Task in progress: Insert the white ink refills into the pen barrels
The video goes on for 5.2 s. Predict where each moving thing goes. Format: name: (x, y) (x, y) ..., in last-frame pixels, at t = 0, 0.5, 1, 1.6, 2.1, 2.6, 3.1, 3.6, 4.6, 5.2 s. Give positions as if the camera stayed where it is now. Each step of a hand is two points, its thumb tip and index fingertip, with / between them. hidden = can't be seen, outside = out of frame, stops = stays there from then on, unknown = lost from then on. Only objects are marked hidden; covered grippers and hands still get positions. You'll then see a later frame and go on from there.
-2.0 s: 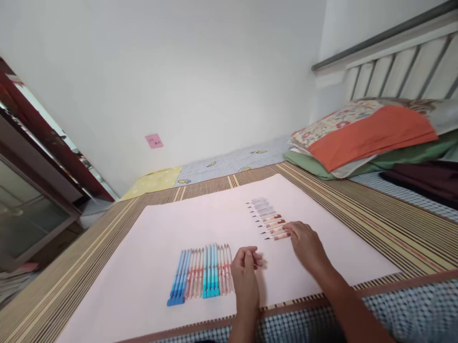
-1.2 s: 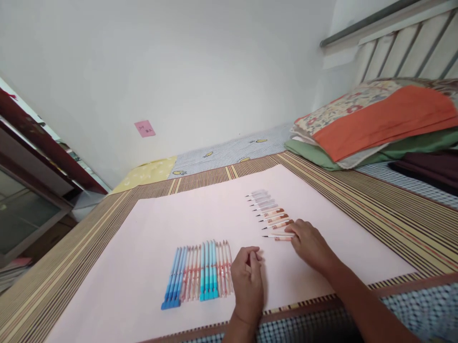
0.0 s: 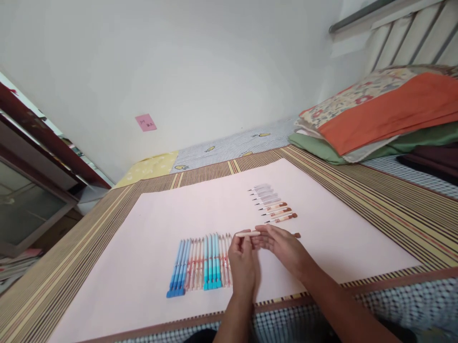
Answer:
white ink refill: hidden hidden (274, 234) (273, 234) (271, 235) (267, 225) (267, 228) (270, 230) (267, 230) (267, 234)
left hand: (249, 234)/(253, 233) (245, 234)/(249, 233) (244, 235)/(247, 234) (241, 235)/(244, 233) (241, 235)/(245, 233) (242, 234)/(244, 231) (235, 230)/(238, 229) (240, 230)/(244, 232) (246, 233)/(250, 231) (250, 234)/(254, 233)
right hand: (265, 224)/(257, 228) (261, 231)/(252, 230) (275, 224)/(269, 221) (287, 228)/(285, 236) (280, 230)/(280, 236) (272, 223)/(269, 226) (269, 228)/(265, 229) (271, 230)/(267, 232) (275, 224)/(268, 227) (276, 230)/(266, 230)

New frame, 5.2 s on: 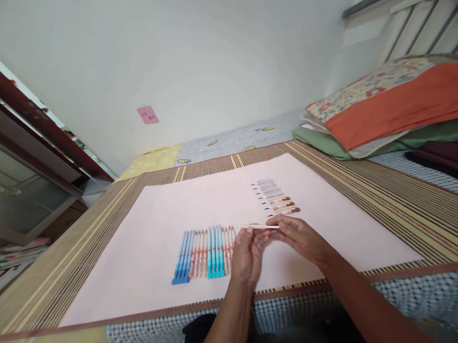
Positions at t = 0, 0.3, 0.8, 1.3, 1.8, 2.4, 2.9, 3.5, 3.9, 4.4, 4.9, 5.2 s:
cream pen front barrel: (252, 227) (250, 224) (245, 230) (240, 227) (238, 225) (249, 226) (240, 237) (251, 236) (246, 234) (253, 237) (254, 237) (243, 232)
white ink refill: (270, 227) (270, 223) (264, 228) (260, 223) (265, 219) (253, 221) (256, 218) (249, 226) (267, 215) (281, 217) (279, 220) (272, 222)
left hand: (253, 226)/(257, 226) (250, 224)/(253, 225) (252, 228)/(254, 227) (246, 225)/(247, 227) (239, 223)/(244, 226) (256, 228)/(258, 227) (243, 228)/(242, 236) (261, 234)/(263, 234) (256, 228)/(257, 233) (261, 231)/(260, 235) (262, 233)/(262, 237) (255, 226)/(255, 232)
right hand: (279, 222)/(268, 223) (279, 218)/(277, 224) (273, 222)/(278, 228) (270, 220)/(269, 219) (281, 213)/(281, 218) (261, 222)/(264, 225) (266, 219)/(267, 224) (263, 224)/(260, 228) (284, 207)/(282, 212) (296, 205)/(297, 209) (291, 207)/(293, 213) (285, 211)/(286, 219)

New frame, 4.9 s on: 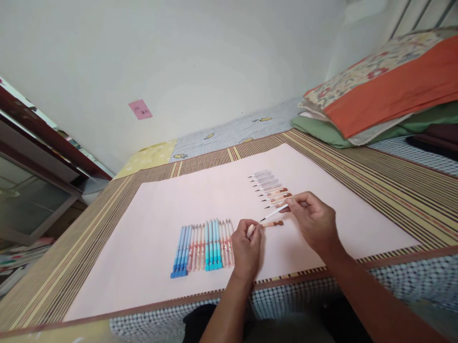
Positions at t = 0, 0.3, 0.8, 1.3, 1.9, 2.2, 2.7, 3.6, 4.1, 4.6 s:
cream pen front barrel: (250, 230) (239, 225) (228, 223) (234, 222) (234, 219) (235, 219) (238, 220) (257, 226) (245, 221) (241, 221)
white ink refill: (275, 212) (268, 214) (258, 224) (259, 221) (261, 226) (261, 226) (261, 224) (270, 230) (257, 224) (257, 218)
left hand: (258, 225)/(259, 229) (251, 219)/(251, 225) (238, 216)/(238, 218) (229, 214)/(235, 213) (229, 212)/(234, 212) (229, 213)/(234, 212) (242, 215)/(245, 215) (253, 220)/(256, 222) (239, 217)/(242, 222) (240, 216)/(242, 219)
right hand: (286, 199)/(289, 204) (280, 203)/(282, 211) (267, 229)/(273, 233) (272, 227)/(277, 233) (275, 230)/(281, 237) (275, 232)/(281, 237) (274, 227)/(275, 234) (273, 230)/(268, 226) (272, 226)/(269, 225) (277, 214)/(276, 213)

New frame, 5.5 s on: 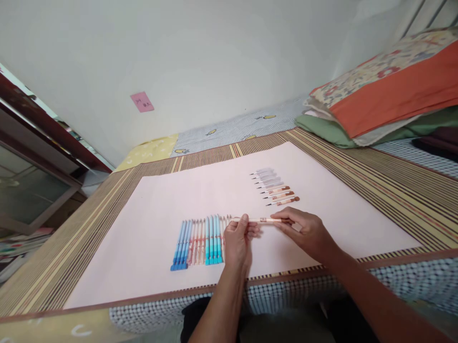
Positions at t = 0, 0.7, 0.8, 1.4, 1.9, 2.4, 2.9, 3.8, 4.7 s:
brown-topped pen rear barrel: (274, 221) (274, 221) (277, 220) (275, 221) (271, 220) (269, 221) (267, 221) (260, 226) (258, 229)
left hand: (248, 213)/(249, 222) (253, 219)/(251, 212) (250, 217)/(249, 212) (257, 223)/(255, 214) (253, 217)/(250, 218) (249, 216)/(247, 213) (247, 215)/(245, 213) (245, 214)/(243, 222) (242, 214)/(241, 216)
right hand: (276, 221)/(271, 219) (277, 220)/(274, 214) (277, 226)/(275, 207) (284, 213)/(289, 231) (281, 214)/(286, 230) (278, 214)/(279, 230) (277, 221)/(278, 225) (267, 229)/(272, 237) (272, 238)/(261, 229)

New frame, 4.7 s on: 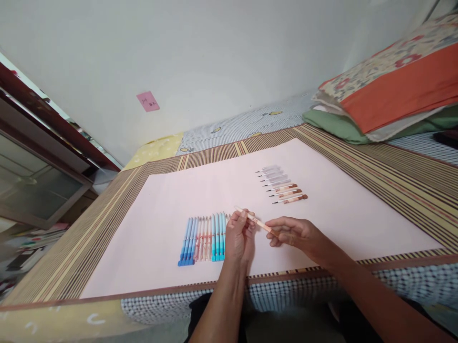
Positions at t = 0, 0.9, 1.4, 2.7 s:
right hand: (279, 236)/(267, 226) (276, 249)/(267, 231) (273, 246)/(266, 232) (270, 251)/(270, 251)

